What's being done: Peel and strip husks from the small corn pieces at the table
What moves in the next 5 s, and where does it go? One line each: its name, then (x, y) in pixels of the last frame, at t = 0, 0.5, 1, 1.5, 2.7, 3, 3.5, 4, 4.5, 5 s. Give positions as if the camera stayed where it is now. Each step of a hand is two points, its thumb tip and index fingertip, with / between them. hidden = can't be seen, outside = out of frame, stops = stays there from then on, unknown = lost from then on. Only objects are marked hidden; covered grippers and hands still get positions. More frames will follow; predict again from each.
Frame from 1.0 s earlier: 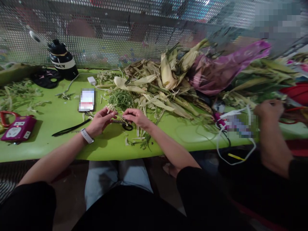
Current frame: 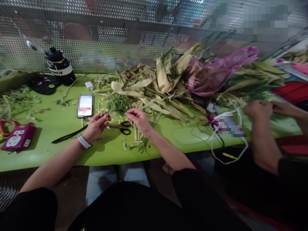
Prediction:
broad pale corn husk: (121, 89) (121, 89) (121, 89) (121, 89) (123, 84) (145, 65) (114, 112) (122, 120) (124, 113) (121, 121)
left hand: (107, 117)/(107, 115) (111, 121)/(112, 116) (111, 122)/(112, 118) (101, 112)/(104, 110) (105, 115)/(107, 113) (105, 115)/(107, 113) (108, 114)/(110, 115) (116, 122)/(116, 122) (120, 128)/(119, 128) (120, 121)/(116, 121)
right hand: (126, 115)/(126, 116) (121, 119)/(120, 120) (116, 126)/(120, 124) (114, 114)/(118, 117) (134, 88)/(134, 89) (142, 81)/(142, 83) (124, 125)/(123, 127) (123, 120)/(123, 118) (126, 111)/(130, 115) (122, 120)/(124, 120)

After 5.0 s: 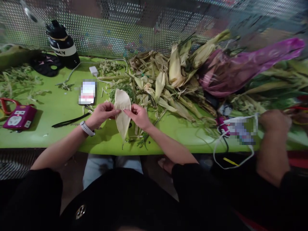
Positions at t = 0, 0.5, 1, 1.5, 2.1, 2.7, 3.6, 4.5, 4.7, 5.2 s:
broad pale corn husk: (123, 112) (124, 114) (124, 115) (124, 113) (138, 103) (125, 112) (122, 112) (122, 113) stops
pale torn husk strip: hidden hidden hidden hidden (76, 93) (108, 101) stops
left hand: (121, 112)/(117, 112) (121, 115)/(120, 116) (119, 117)/(115, 121) (119, 114)/(118, 115) (82, 94)/(80, 100) (119, 111)/(117, 112) (122, 115)/(119, 119) (121, 117)/(117, 120) (121, 118)/(117, 121) (119, 118)/(117, 122)
right hand: (124, 111)/(125, 112) (122, 115)/(122, 111) (120, 117)/(124, 118) (123, 113)/(123, 111) (135, 98)/(136, 99) (124, 112)/(123, 110) (122, 115)/(123, 113) (121, 116)/(123, 117) stops

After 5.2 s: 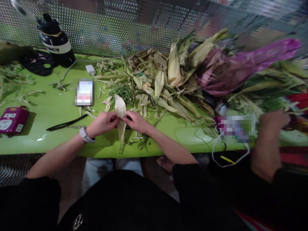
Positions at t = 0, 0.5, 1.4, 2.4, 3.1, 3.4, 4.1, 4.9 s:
broad pale corn husk: (121, 117) (129, 124) (123, 126) (122, 125) (99, 97) (117, 117) (120, 122) (120, 125)
long tapered husk strip: hidden (104, 110) hidden hidden (99, 122) stops
left hand: (118, 120)/(116, 124) (98, 103)/(98, 104) (124, 120)/(120, 121) (120, 123)/(117, 126) (100, 98)/(98, 99) (120, 113)/(117, 114) (122, 119)/(119, 123) (124, 116)/(124, 120)
right hand: (120, 119)/(122, 120) (128, 133)/(127, 132) (119, 128)/(121, 127) (123, 125)/(125, 126) (170, 89)/(171, 95) (127, 119)/(130, 119) (120, 124)/(123, 124) (120, 121)/(123, 121)

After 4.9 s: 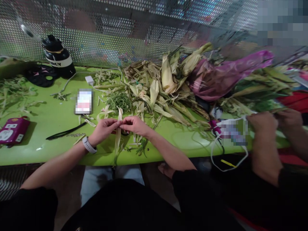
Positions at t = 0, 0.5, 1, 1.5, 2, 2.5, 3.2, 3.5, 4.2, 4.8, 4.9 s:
broad pale corn husk: (118, 132) (118, 135) (108, 122) (109, 111) (77, 96) (82, 96) (110, 111) (112, 115) (111, 114) (87, 94) (86, 96)
pale torn husk strip: (106, 111) (106, 111) (106, 111) (106, 111) (106, 111) (116, 106) (134, 95) (117, 108) (119, 107) hidden hidden
left hand: (122, 123)/(123, 126) (125, 129)/(126, 131) (111, 115)/(116, 113) (118, 117)/(119, 120) (83, 95)/(89, 96) (87, 97)/(93, 98) (115, 115)/(118, 117) (117, 120)/(118, 122) (114, 119)/(117, 121) (90, 101)/(93, 97) (88, 100)/(92, 96)
right hand: (118, 128)/(122, 128) (125, 117)/(125, 116) (130, 119)/(128, 117) (117, 118)/(121, 115) (109, 113)/(108, 111) unknown

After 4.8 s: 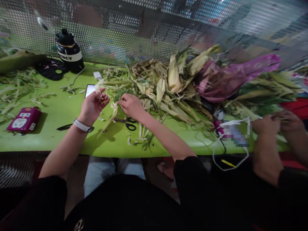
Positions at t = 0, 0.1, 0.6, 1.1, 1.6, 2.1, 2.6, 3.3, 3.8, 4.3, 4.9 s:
broad pale corn husk: (99, 87) (98, 88) (97, 88) (123, 100) (126, 106) (116, 100) (116, 103) (118, 108) (118, 108) (120, 108) (122, 109)
long tapered husk strip: (111, 118) (111, 117) (135, 79) (138, 94) (144, 100) (137, 103) (127, 112) (126, 113) (127, 113) stops
left hand: (101, 94)/(104, 90) (100, 93)/(103, 89) (101, 93)/(104, 90) (125, 111)/(127, 109) (128, 115)/(130, 114) (118, 109)/(120, 108) (126, 112)/(123, 113) (126, 115)/(124, 116) (126, 116)/(123, 116) (127, 118)/(124, 119) (126, 116)/(122, 120)
right hand: (121, 105)/(118, 104) (119, 108)/(114, 107) (125, 94)/(125, 94) (126, 104)/(127, 104) (140, 94)/(140, 95) (131, 106)/(132, 106) (124, 117)/(125, 117) (127, 117)/(126, 118) stops

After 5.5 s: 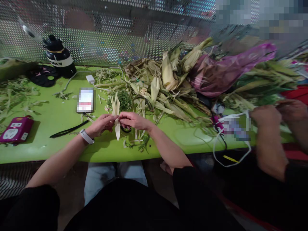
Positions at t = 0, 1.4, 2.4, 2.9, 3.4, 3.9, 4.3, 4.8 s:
broad pale corn husk: (115, 111) (113, 114) (115, 116) (115, 117) (115, 118) (115, 115) (111, 109) (110, 109)
left hand: (118, 116)/(109, 123) (118, 122)/(116, 125) (120, 127)/(117, 128) (120, 126)/(116, 129) (120, 128)/(117, 130) (118, 127)/(115, 128) (115, 119)/(112, 121) (117, 116)/(112, 120)
right hand: (119, 121)/(119, 123) (119, 122)/(121, 124) (121, 127)/(122, 127) (121, 127)/(123, 129) (121, 128)/(122, 130) (123, 128)/(124, 129) (142, 109)/(140, 115) (117, 121)/(121, 121)

